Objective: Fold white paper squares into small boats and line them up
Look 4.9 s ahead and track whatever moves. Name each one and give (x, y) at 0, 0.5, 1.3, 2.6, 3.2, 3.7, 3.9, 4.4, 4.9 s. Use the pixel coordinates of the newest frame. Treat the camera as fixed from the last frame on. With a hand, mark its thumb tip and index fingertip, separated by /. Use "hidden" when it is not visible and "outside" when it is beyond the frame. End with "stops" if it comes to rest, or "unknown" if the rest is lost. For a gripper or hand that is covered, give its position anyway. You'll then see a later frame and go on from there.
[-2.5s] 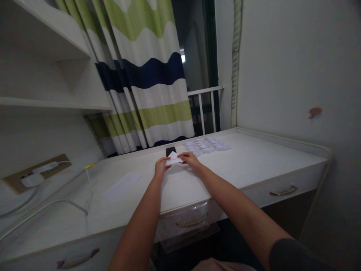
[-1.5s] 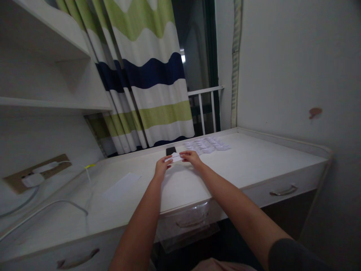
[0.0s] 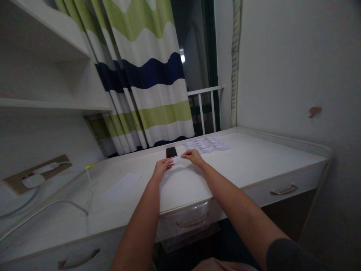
folded white paper: (177, 160) (178, 161) (178, 165) (178, 167) (177, 165) (176, 162) (176, 161) (177, 158) (179, 160)

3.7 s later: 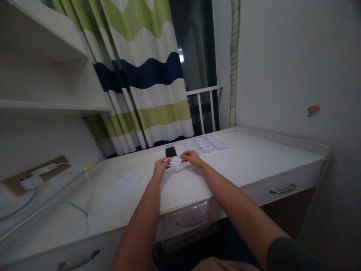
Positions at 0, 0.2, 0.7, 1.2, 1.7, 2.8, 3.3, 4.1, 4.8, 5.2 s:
left hand: (172, 158)/(172, 158) (171, 158)/(171, 158) (170, 156)/(171, 157) (176, 161)/(176, 160) (175, 162)/(174, 163) (179, 165)/(176, 162) (179, 162)/(176, 161) (180, 164)/(176, 163) (180, 166)/(178, 164) (177, 164)/(176, 161)

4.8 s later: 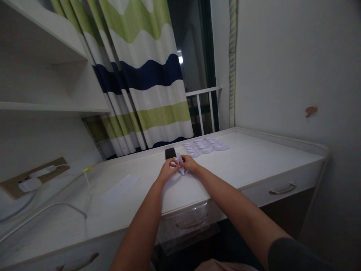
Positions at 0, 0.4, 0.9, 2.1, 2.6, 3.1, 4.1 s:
left hand: (180, 167)/(177, 165) (177, 165)/(176, 162) (174, 165)/(176, 161) (174, 163)/(174, 164) (175, 162)/(176, 159) (175, 162)/(177, 156) (180, 162)/(175, 159)

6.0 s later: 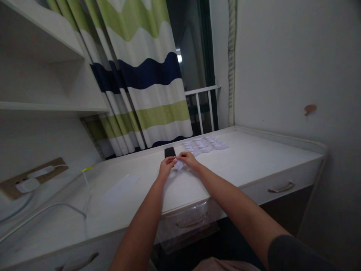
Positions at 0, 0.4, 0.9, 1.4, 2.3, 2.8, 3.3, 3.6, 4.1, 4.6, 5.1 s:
left hand: (178, 160)/(176, 158) (177, 160)/(176, 161) (180, 162)/(179, 162) (176, 159)/(173, 161) (173, 157)/(173, 160) (171, 157)/(172, 160) (176, 161)/(174, 159) (176, 160)/(174, 159) (176, 161)/(175, 160) (176, 162)/(174, 160) (176, 165)/(176, 161)

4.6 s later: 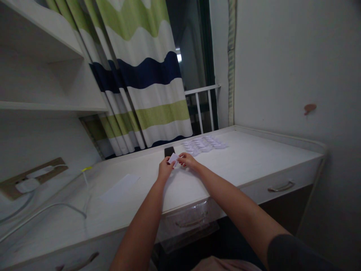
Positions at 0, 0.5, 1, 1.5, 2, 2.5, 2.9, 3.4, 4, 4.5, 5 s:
folded white paper: (174, 160) (174, 161) (174, 161) (174, 160) (173, 158) (174, 160) (175, 163) (175, 164) (175, 164) (176, 166) (177, 167)

